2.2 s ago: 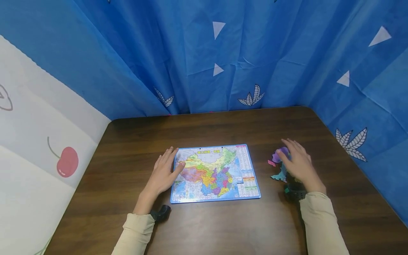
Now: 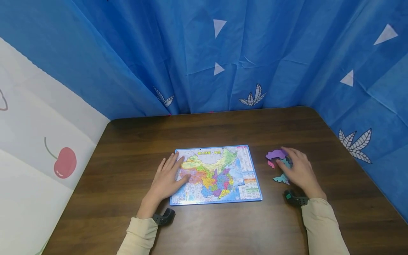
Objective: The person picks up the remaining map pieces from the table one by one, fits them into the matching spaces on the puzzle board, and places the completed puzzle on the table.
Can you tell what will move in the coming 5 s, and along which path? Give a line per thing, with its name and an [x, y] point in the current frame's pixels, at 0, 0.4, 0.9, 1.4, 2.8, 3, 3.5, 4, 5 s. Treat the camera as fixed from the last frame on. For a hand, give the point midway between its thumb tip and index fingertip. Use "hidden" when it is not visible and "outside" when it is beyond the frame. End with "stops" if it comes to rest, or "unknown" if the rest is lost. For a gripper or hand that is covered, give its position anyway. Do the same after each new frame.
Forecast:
purple map puzzle piece: [277, 154] [276, 154] [276, 154] [277, 154] [273, 153] [272, 154] [266, 157] [263, 157] [255, 161]
right hand: [281, 155] [283, 156] [283, 156] [283, 157] [278, 156] [276, 157] [271, 158] [268, 158] [258, 164]

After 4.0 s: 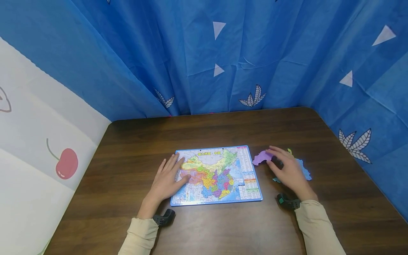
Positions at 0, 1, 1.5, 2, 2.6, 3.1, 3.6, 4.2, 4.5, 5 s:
purple map puzzle piece: [263, 157] [255, 162] [253, 164] [252, 164] [250, 163] [249, 162] [248, 162] [246, 162] [244, 162] [240, 162]
right hand: [268, 158] [258, 164] [256, 165] [249, 166] [247, 169] [250, 166] [250, 167] [247, 166] [245, 165] [240, 166]

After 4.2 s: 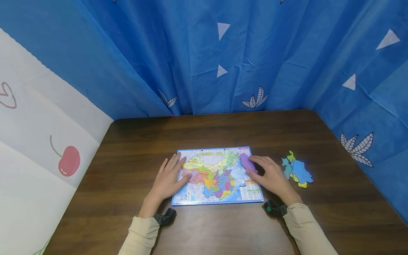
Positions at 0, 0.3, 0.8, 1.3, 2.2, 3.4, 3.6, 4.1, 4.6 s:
purple map puzzle piece: [247, 163] [245, 163] [241, 163] [237, 164] [232, 164] [215, 167] [213, 168] [208, 169] [202, 172]
right hand: [249, 167] [246, 166] [241, 167] [237, 168] [232, 168] [215, 173] [213, 173] [208, 174] [201, 176]

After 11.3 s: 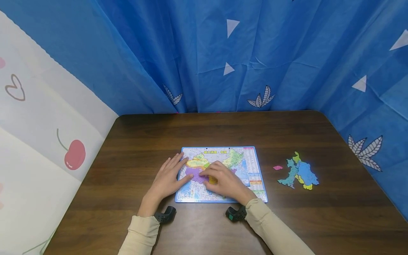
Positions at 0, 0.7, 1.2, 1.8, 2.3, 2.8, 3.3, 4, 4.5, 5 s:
right hand: [201, 181] [202, 181] [202, 181] [205, 181] [213, 180] [220, 178] [220, 180] [220, 180] [223, 178] [231, 171]

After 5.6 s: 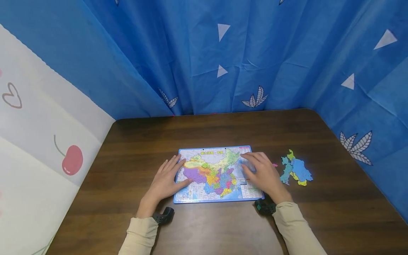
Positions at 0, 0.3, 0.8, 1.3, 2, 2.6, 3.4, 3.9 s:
right hand: [242, 163] [246, 162] [253, 159] [263, 154] [277, 151] [290, 151] [295, 161] [295, 163]

